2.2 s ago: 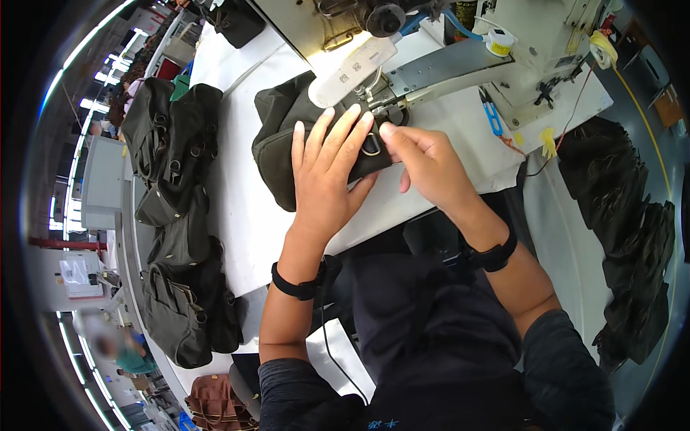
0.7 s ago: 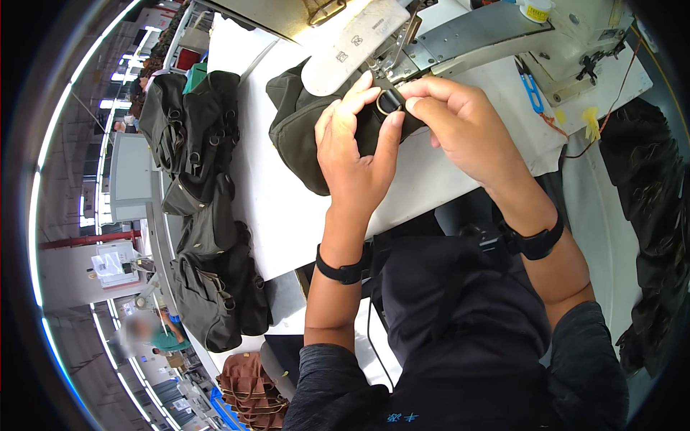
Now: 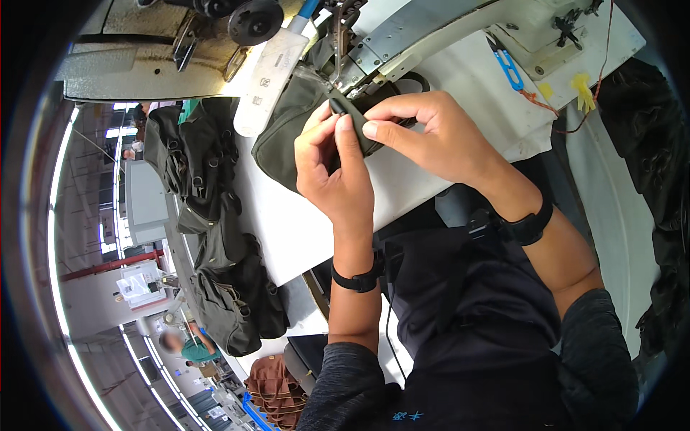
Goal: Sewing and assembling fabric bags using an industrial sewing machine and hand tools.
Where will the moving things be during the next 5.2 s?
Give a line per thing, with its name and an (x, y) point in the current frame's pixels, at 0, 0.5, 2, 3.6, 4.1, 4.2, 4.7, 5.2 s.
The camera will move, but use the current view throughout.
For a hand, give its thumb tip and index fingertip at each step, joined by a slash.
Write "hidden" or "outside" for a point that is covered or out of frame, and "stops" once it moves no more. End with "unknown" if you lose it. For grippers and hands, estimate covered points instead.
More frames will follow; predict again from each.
olive green fabric bag: (313, 124) (306, 130) (308, 121) (292, 119) (290, 108) (285, 114) stops
left hand: (346, 122)/(335, 119) (348, 112)/(341, 115) (370, 154)/(350, 116) (338, 131)/(339, 100) (330, 128)/(335, 107) (336, 130)/(337, 107) (344, 137)/(342, 104) (346, 135)/(343, 103)
right hand: (372, 131)/(372, 134) (371, 120)/(370, 119) (371, 114)/(384, 129) (371, 80)/(375, 98) (356, 74)/(360, 73) (348, 71)/(352, 60) (364, 65)/(364, 67) (357, 63)/(360, 63)

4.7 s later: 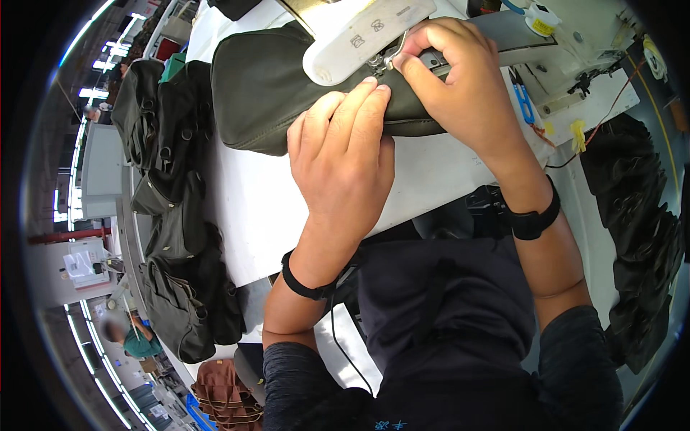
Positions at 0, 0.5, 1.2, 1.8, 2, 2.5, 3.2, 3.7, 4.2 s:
olive green fabric bag: (318, 92) (315, 90) (320, 80) (360, 62) (357, 64) (363, 61) (336, 50) (330, 40) (328, 47)
left hand: (368, 130)/(384, 94) (369, 128)/(383, 92) (420, 150)/(368, 82) (358, 104)/(372, 87) (359, 106)/(374, 92) (373, 105)/(377, 92) (379, 118)/(383, 102) (366, 105)/(372, 91) (370, 107)/(378, 96)
right hand: (413, 62)/(411, 64) (408, 58)/(410, 59) (411, 63)/(414, 61) (414, 70)/(411, 67) (419, 53)/(416, 65) (435, 66)/(437, 62) (409, 98)/(386, 100) (389, 91)/(385, 105) (395, 94)/(391, 108)

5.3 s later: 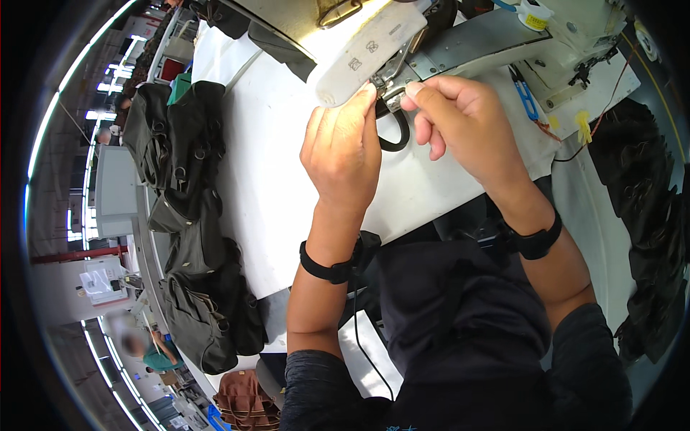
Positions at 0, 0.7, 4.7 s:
olive green fabric bag: (329, 59) (330, 59) (313, 37)
left hand: (367, 103)/(372, 91) (365, 98)/(367, 88) (376, 143)/(357, 71)
right hand: (414, 90)/(407, 110) (394, 60)/(397, 72) (650, 93)/(633, 76)

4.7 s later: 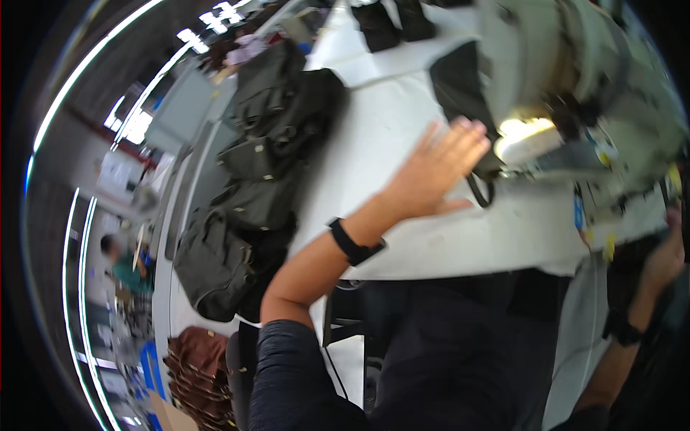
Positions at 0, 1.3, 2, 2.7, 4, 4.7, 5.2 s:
olive green fabric bag: (466, 102) (432, 160) (433, 235) (450, 252) (457, 244) (452, 239) (456, 235)
left hand: (469, 198)/(486, 142) (395, 178)/(406, 166) (399, 146)/(389, 142) (472, 166)/(473, 161) (483, 177)/(480, 168) (477, 170)/(473, 157) (480, 161)/(481, 141)
right hand: (660, 217)/(652, 204) (498, 189)/(494, 180) (546, 175)/(493, 189) (501, 180)/(487, 190) (495, 187)/(486, 189) (500, 210)/(488, 214) (504, 203)/(493, 202)

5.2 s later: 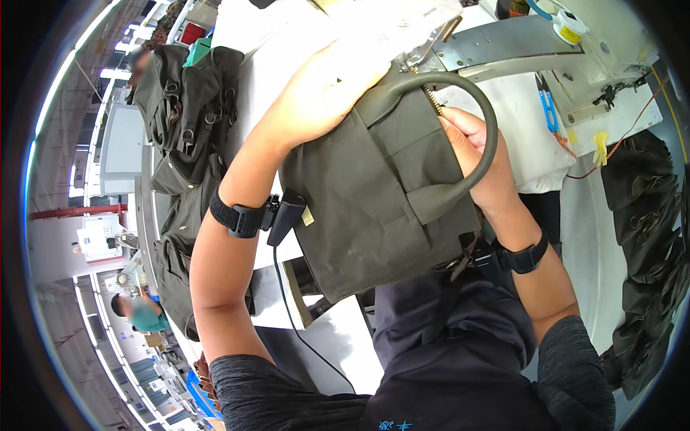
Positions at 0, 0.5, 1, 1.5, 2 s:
olive green fabric bag: (377, 183) (384, 171) (390, 204) (378, 238) (390, 221)
left hand: (380, 78)/(380, 52) (381, 41)/(387, 32) (317, 76)/(320, 74) (443, 252)/(441, 255) (432, 235)/(441, 238)
right hand: (433, 123)/(419, 125) (473, 161)/(457, 158) (487, 191)/(484, 205) (466, 207)/(458, 215) (464, 211)/(454, 237)

